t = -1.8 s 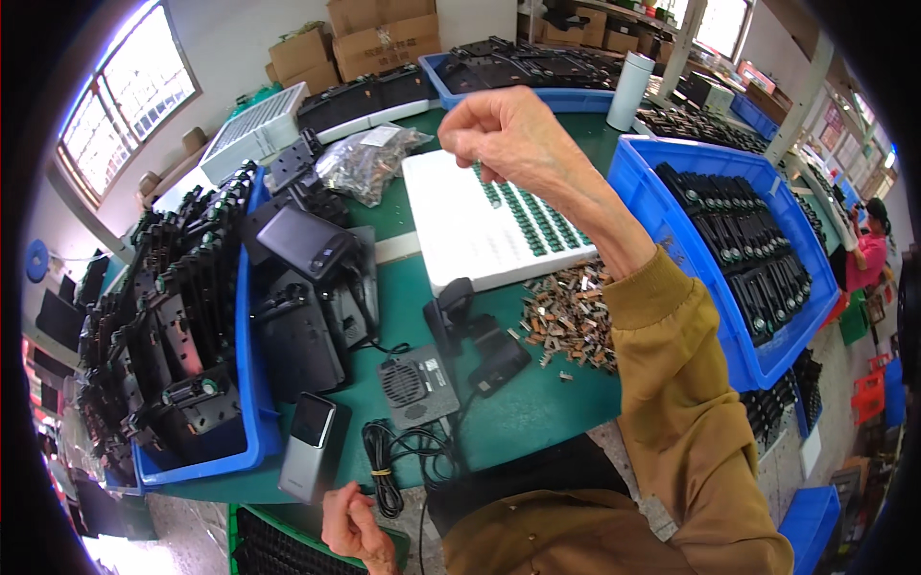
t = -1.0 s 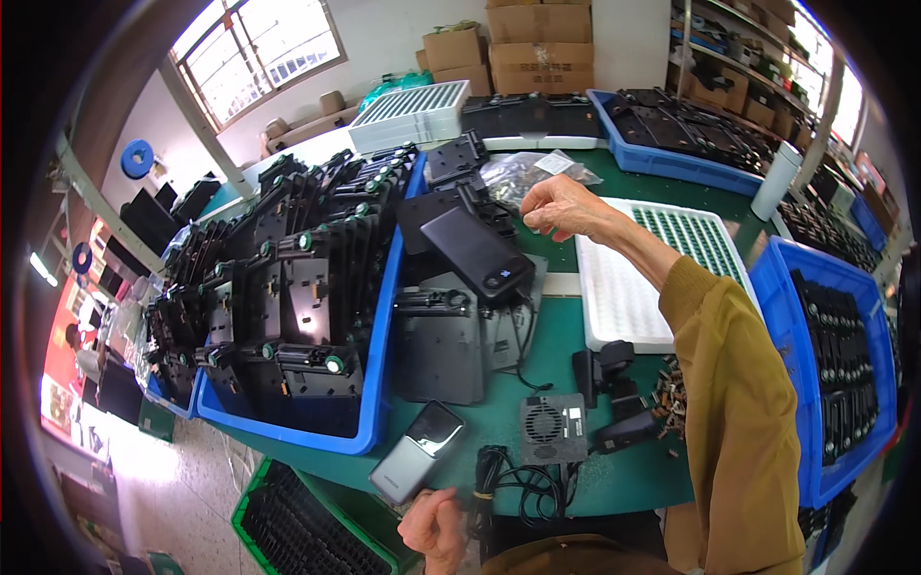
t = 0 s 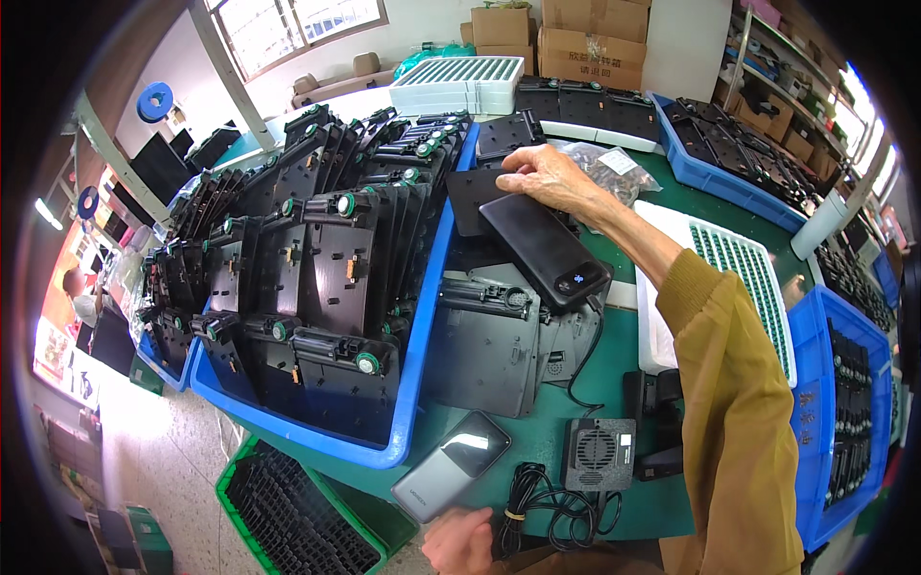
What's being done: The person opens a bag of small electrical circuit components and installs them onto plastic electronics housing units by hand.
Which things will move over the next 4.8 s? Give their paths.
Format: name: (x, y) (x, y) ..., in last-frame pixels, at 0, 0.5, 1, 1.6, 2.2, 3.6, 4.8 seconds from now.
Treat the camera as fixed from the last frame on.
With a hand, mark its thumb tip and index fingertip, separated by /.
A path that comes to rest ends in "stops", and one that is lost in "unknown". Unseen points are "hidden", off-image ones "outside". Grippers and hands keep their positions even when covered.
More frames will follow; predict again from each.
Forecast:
black power bank with cable: (543, 252) (543, 252) (543, 252) (543, 252) (543, 252) (542, 241) (631, 258)
left hand: (485, 520)/(484, 510) (487, 516)/(484, 506) (488, 520)/(485, 511) (483, 517)/(485, 508) (483, 510)/(482, 504) (485, 513)/(484, 505) (504, 531)/(519, 519)
right hand: (499, 185)/(507, 167) (505, 188)/(521, 156) (496, 177)/(485, 165) (500, 302)/(499, 273) (505, 301)/(500, 291) (506, 263)/(530, 189) (607, 256)/(638, 201)

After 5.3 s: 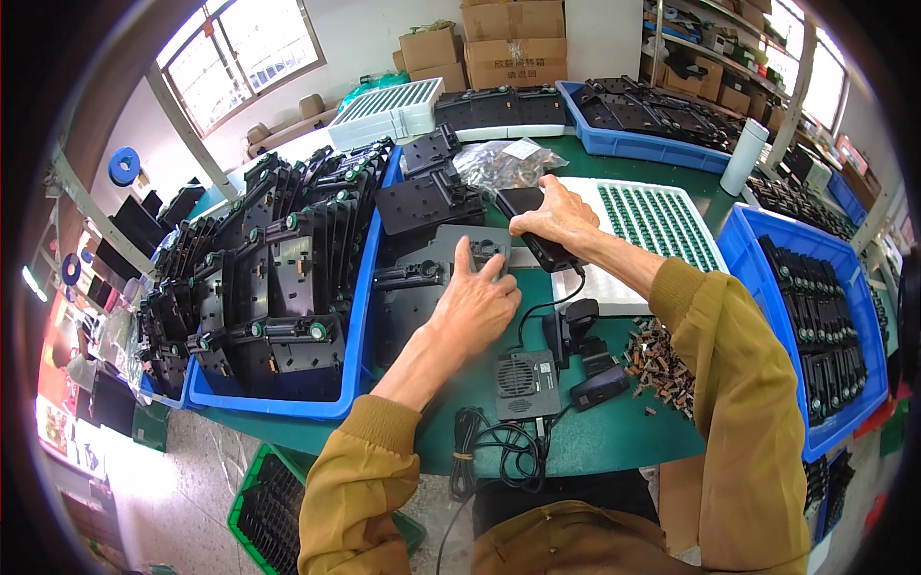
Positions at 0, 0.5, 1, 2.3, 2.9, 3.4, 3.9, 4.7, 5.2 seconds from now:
black power bank with cable: (541, 229) (536, 242) (529, 261) (521, 274) stops
black plastic housing plate: (407, 309) (397, 313) (394, 312) (395, 320) (395, 320) (419, 308) (618, 347) (627, 473) (622, 469)
black plastic housing plate: (472, 259) (439, 260) (445, 255) (438, 258) (429, 253) stops
left hand: (492, 313)/(504, 300) (466, 307)/(468, 306) (475, 303)/(474, 304) (457, 320)/(480, 306) (550, 515)/(580, 493) (549, 523)/(570, 505) (594, 538)/(619, 522) (615, 502)/(623, 460) (615, 489)/(623, 455)
right hand: (519, 236)/(547, 187) (517, 245)/(539, 210) (504, 256)/(526, 222) (501, 239)/(504, 222) (442, 275)/(434, 245) (449, 261)/(447, 237) (638, 285)/(640, 245) (641, 442)/(640, 418) (652, 261)/(645, 248)

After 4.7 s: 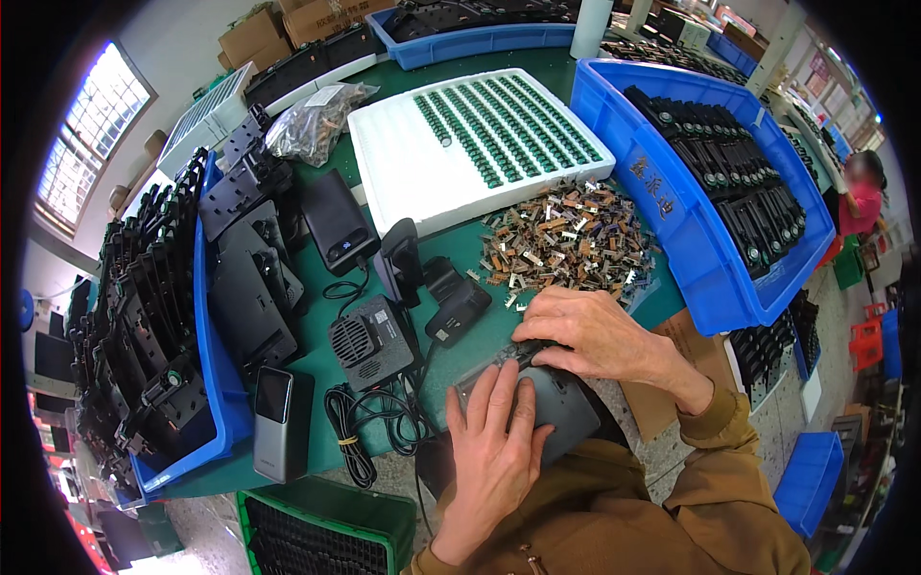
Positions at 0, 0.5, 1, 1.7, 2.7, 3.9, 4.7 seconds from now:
round green circuit component: hidden hidden (447, 145) (533, 324) (531, 341) stops
small brown slide switch: hidden hidden hidden hidden hidden (510, 285) (549, 335)
right hand: (540, 359)/(526, 334) (481, 151)/(471, 140) (456, 142)/(450, 140) (535, 330)/(526, 312) (541, 346)/(534, 332) (531, 306)/(514, 301) (565, 334)/(556, 327)

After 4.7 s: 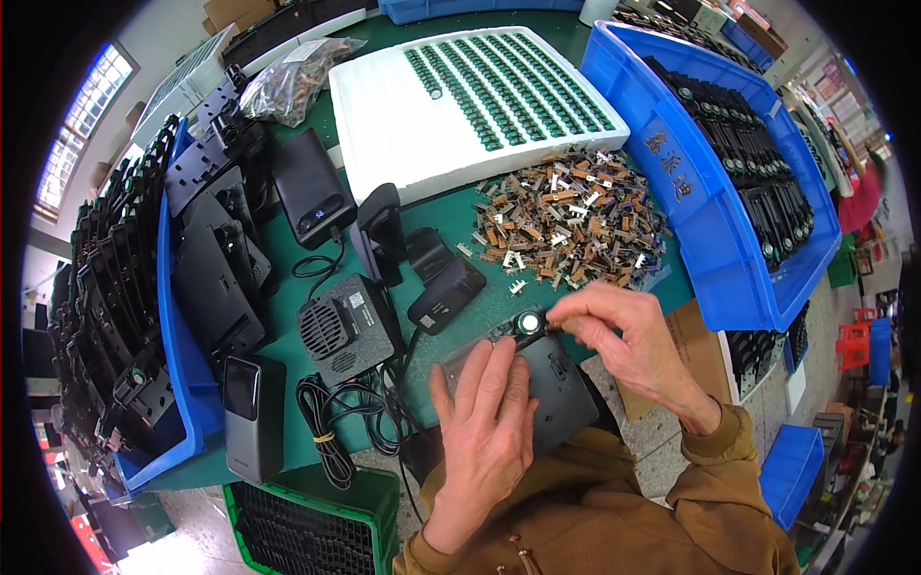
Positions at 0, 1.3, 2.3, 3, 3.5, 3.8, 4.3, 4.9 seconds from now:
black plastic housing plate: (521, 385) hidden (517, 386) (701, 327) (807, 182) (806, 176) (776, 153) (782, 185)
round green circuit component: (530, 322) hidden (528, 323) (728, 231) (836, 179) (835, 186) (810, 153) (816, 173)
small brown slide switch: (551, 322) (557, 369) (557, 370) (746, 304) (827, 202) (823, 197) (797, 172) (803, 216)
right hand: (568, 321)/(560, 313) (570, 384)/(567, 367) (587, 408)/(581, 410) (769, 363)/(755, 359) (822, 223)/(815, 216) (810, 206)/(805, 200) (787, 194)/(783, 184) (805, 269)/(780, 238)

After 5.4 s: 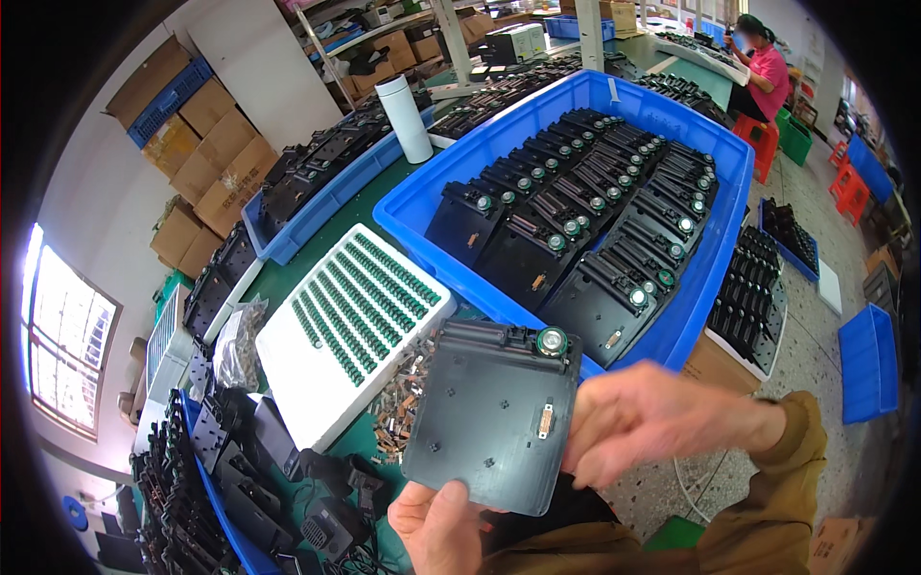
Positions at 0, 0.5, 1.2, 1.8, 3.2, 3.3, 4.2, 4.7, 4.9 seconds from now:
black plastic housing plate: (492, 417) (543, 425) (619, 267) (597, 314) (597, 319) (599, 317) (598, 276) stops
round green circuit component: (551, 342) (617, 375) (672, 242) (640, 294) (640, 307) (643, 304) hidden hidden hidden
small brown slide switch: (545, 421) (592, 448) (643, 287) (619, 337) (622, 347) (624, 346) hidden hidden hidden
left hand: (444, 486)/(448, 459) (483, 491)/(489, 470) (452, 509)/(464, 484) (447, 513)/(455, 491) (443, 512)/(455, 492) (444, 510)/(454, 492) (495, 498)/(488, 483) (504, 491)/(496, 475) (506, 488)/(500, 476)
right hand: (590, 460)/(567, 439) (571, 343)/(545, 335) (650, 210)/(629, 197) (618, 271)/(601, 256) (624, 286)/(633, 278) (628, 281)/(636, 273) (352, 474)/(347, 459) (254, 485)/(245, 465) (254, 490)/(245, 463)

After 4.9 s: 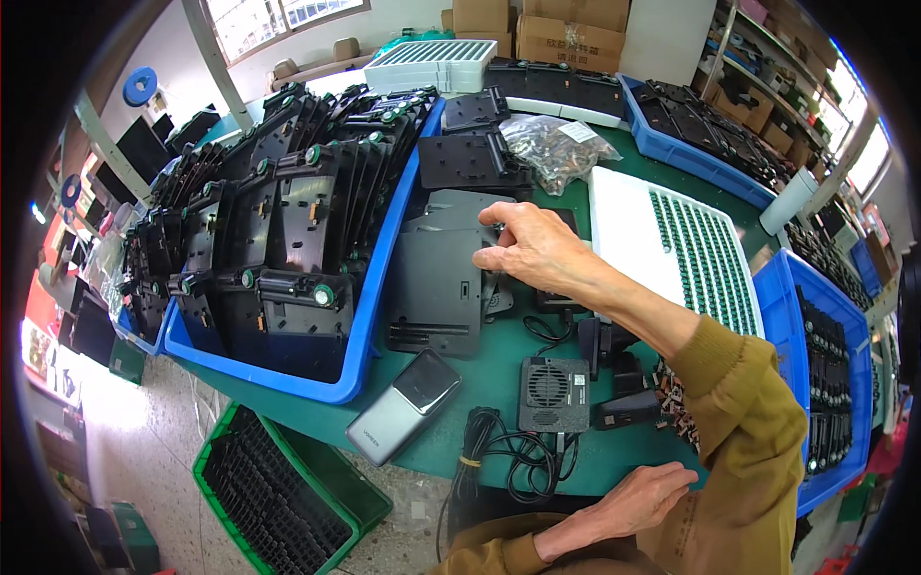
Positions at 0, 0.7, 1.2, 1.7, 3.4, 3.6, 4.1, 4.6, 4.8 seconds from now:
black plastic housing plate: (435, 293) (449, 273) (700, 351) (663, 507) (626, 479) (626, 481) (624, 476) (622, 487) (619, 485)
round green circuit component: hidden hidden hidden hidden (656, 246) (656, 246) (697, 244) (671, 439) (663, 439)
left hand: (682, 491)/(691, 480) (680, 491)/(685, 483) (674, 482)/(683, 471) outside (628, 499)/(640, 476) (627, 501)/(640, 479) (624, 496)/(640, 473) (617, 499)/(635, 479) (615, 497)/(632, 477)
right hand: (484, 262)/(489, 228) (494, 218)/(500, 221) (788, 324)/(781, 328) (709, 542)/(719, 536) (665, 250)/(660, 242) (663, 247)/(660, 240) (705, 250)/(697, 235) (675, 443)/(673, 428) (664, 446)/(669, 433)

